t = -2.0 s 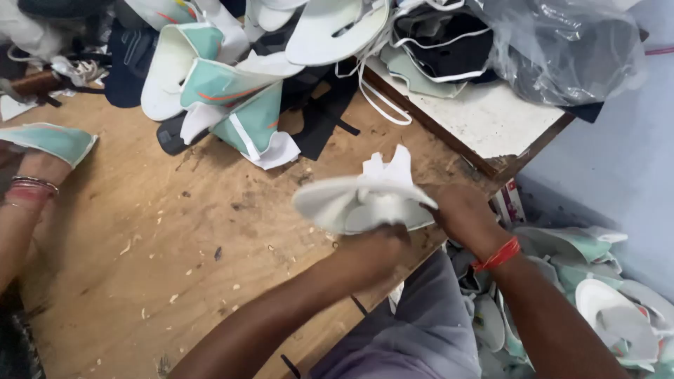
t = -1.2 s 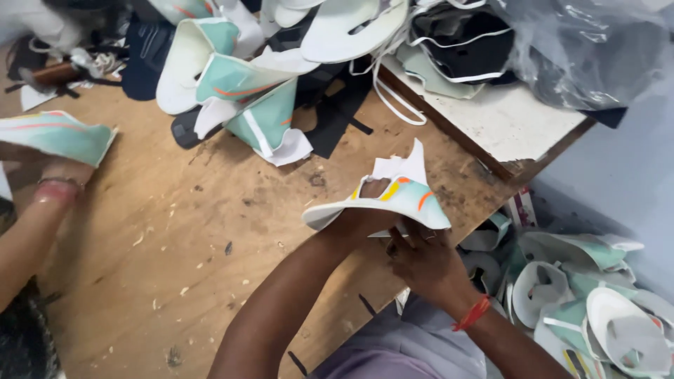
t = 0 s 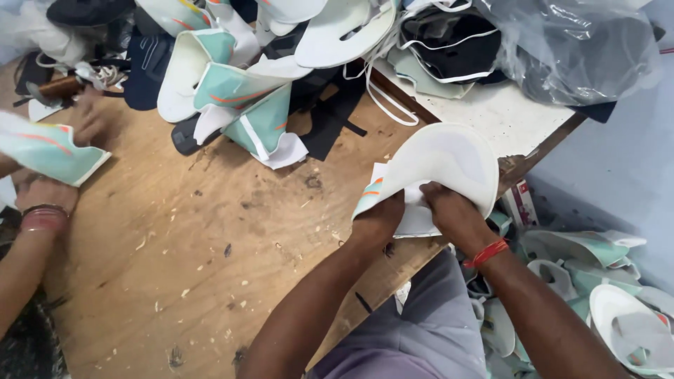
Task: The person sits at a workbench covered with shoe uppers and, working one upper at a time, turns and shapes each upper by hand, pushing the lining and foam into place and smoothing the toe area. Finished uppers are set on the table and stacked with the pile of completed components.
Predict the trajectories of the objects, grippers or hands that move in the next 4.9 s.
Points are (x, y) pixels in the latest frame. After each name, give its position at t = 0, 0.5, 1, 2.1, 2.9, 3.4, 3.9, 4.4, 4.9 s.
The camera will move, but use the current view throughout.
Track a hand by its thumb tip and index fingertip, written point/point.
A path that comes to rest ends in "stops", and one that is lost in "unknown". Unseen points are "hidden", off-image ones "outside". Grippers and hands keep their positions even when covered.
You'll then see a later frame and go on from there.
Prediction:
white and mint shoe upper with orange stripes: (423, 179) (428, 200) (418, 167) (428, 216) (397, 174) (402, 176) (397, 210) (416, 201) (433, 202)
left hand: (398, 196)/(400, 175) (406, 221)/(412, 207) (411, 224)/(406, 198) (447, 232)/(440, 209) (384, 210)/(397, 185) (393, 201)/(399, 180) (380, 229)/(384, 209) (408, 207)/(409, 186) (424, 201)/(426, 187)
right hand: (429, 201)/(424, 192) (434, 221)/(426, 207) (384, 183)/(386, 181) (423, 225)/(420, 196) (425, 222)/(420, 201) (424, 203)/(424, 190) (406, 216)/(405, 199) (432, 230)/(429, 202) (446, 226)/(442, 200)

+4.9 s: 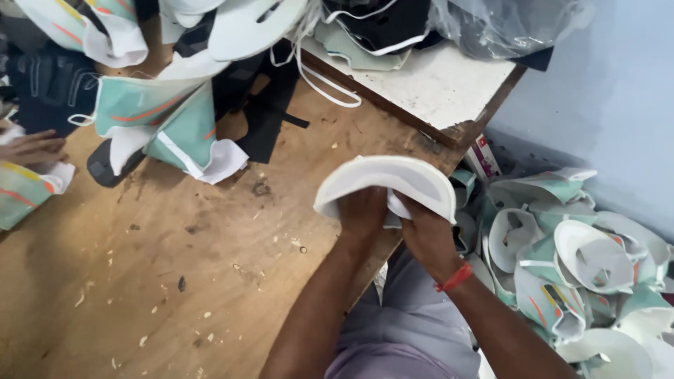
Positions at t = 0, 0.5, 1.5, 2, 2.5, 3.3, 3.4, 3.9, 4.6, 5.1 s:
white and mint shoe upper with orange stripes: (388, 187) (376, 165) (389, 197) (390, 206) (315, 210) (320, 215) (325, 212) (334, 209) (331, 217) (338, 215)
left hand: (381, 187)/(379, 172) (378, 192)/(380, 174) (393, 206)/(398, 195) (387, 231)/(400, 201) (321, 214)/(326, 196) (346, 221)/(342, 186) (352, 204)/(351, 188) (342, 203)/(346, 184) (337, 212)/(341, 198) (343, 218)/(348, 196)
right hand: (404, 212)/(394, 187) (397, 219)/(388, 193) (384, 196)/(388, 174) (378, 213)/(379, 181) (360, 228)/(357, 199) (366, 213)/(349, 194) (359, 206)/(349, 195) (376, 224)/(368, 203) (381, 217)/(376, 203) (385, 231)/(373, 213)

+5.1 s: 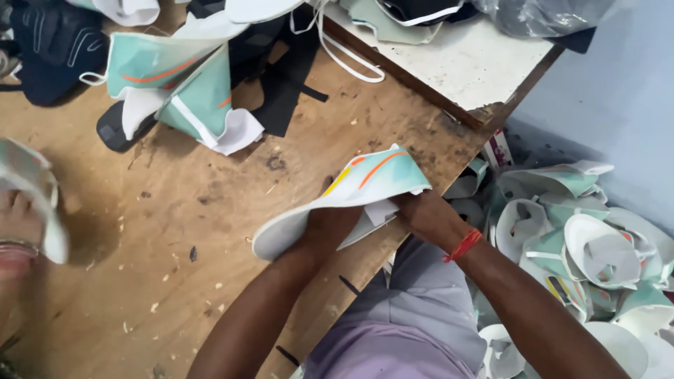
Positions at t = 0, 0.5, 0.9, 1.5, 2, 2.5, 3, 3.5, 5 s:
white and mint shoe upper with orange stripes: (351, 196) (367, 182) (364, 181) (363, 181) (365, 190) (347, 206) (394, 181) (399, 178) (386, 184)
left hand: (356, 199)/(362, 177) (366, 181)/(373, 161) (364, 192)/(373, 167) (363, 188)/(363, 161) (385, 242)/(392, 216) (375, 204)/(371, 185) (369, 209)/(355, 158) (357, 170)/(360, 162) (375, 285)/(372, 220)
right hand: (398, 214)/(387, 195) (397, 208)/(395, 196) (407, 214)/(399, 200) (369, 248)/(372, 195) (361, 210)/(359, 188) (388, 177)/(379, 156) (392, 191)/(374, 173) (362, 186)/(371, 158) (379, 195)/(371, 177)

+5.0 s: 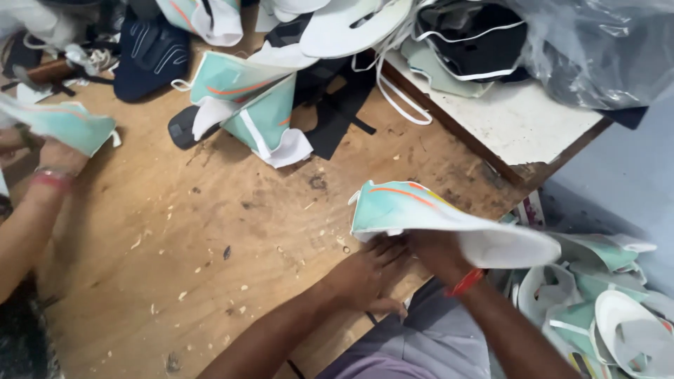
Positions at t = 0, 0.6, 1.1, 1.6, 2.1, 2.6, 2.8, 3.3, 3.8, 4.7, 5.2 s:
white and mint shoe upper with orange stripes: (437, 219) (459, 214) outside stops
white and mint shoe upper with orange stripes: (355, 24) (355, 24) (355, 24) (445, 30) (440, 277) (433, 282) (454, 268) (395, 207) (387, 189) (398, 199) (441, 185)
left hand: (402, 316)/(408, 251) (414, 215)/(415, 193) (363, 56)/(378, 84) (370, 92)/(368, 70) (369, 265)/(385, 244) (411, 187)/(411, 160) (371, 172)/(362, 139) (399, 222)/(406, 212) (413, 191)/(412, 175) (420, 188)/(406, 174) (411, 189)/(411, 184)
right hand: (417, 227)/(411, 209) (358, 292)/(350, 280) (381, 262)/(378, 250) (408, 239)/(423, 219) (481, 283)/(474, 250) (499, 282)/(480, 256) (502, 256)/(495, 221) (448, 230)/(444, 223) (405, 277)/(400, 237) (400, 259)/(393, 233) (439, 195)/(436, 182)

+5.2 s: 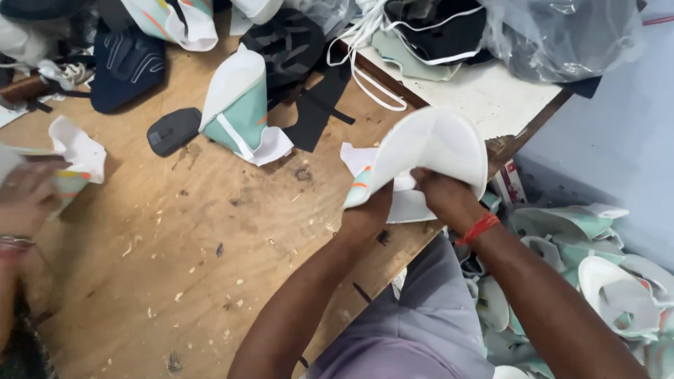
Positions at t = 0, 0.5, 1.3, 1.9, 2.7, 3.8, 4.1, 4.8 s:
white and mint shoe upper with orange stripes: (416, 168) (421, 177) (434, 150) (418, 196) (424, 192) (385, 186) (388, 183) (407, 195)
left hand: (389, 175)/(389, 171) (396, 199)/(398, 183) (421, 209)/(406, 183) (413, 219)/(411, 204) (393, 193)/(401, 177) (385, 191)/(386, 195) (385, 186)/(385, 179) (403, 203)/(420, 193)
right hand: (416, 179)/(413, 167) (410, 191)/(418, 180) (392, 173)/(394, 158) (402, 197)/(399, 196) (407, 209)/(398, 188) (404, 217)/(400, 188) (403, 209)/(399, 186) (425, 204)/(419, 184)

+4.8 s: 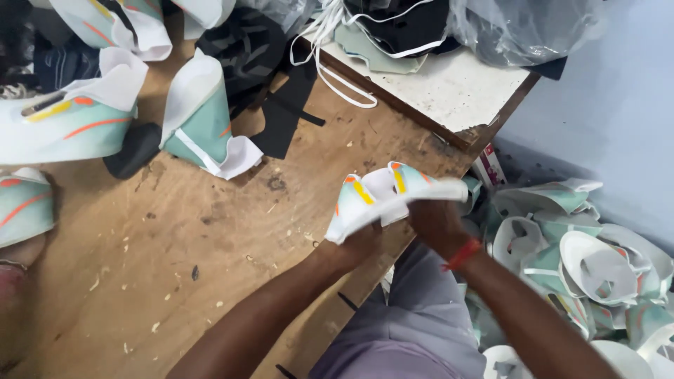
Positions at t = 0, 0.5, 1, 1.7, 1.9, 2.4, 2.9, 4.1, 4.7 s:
white and mint shoe upper with orange stripes: (388, 198) (391, 204) (333, 200) (344, 201) (343, 199) (348, 205) (350, 208) (405, 199) (405, 205)
left hand: (383, 209)/(398, 198) (392, 208)/(395, 190) (344, 194)/(346, 175) (363, 191)/(372, 175) (362, 192)/(367, 176) (356, 221)/(356, 193) (382, 257)/(385, 224) (355, 212)/(360, 184) (359, 226)/(369, 209)
right hand: (407, 204)/(399, 184) (388, 210)/(379, 191) (372, 201)/(366, 185) (386, 205)/(380, 189) (381, 209)/(374, 190) (373, 229)/(374, 204) (381, 235)/(374, 220) (385, 193)/(374, 182) (380, 186)/(377, 174)

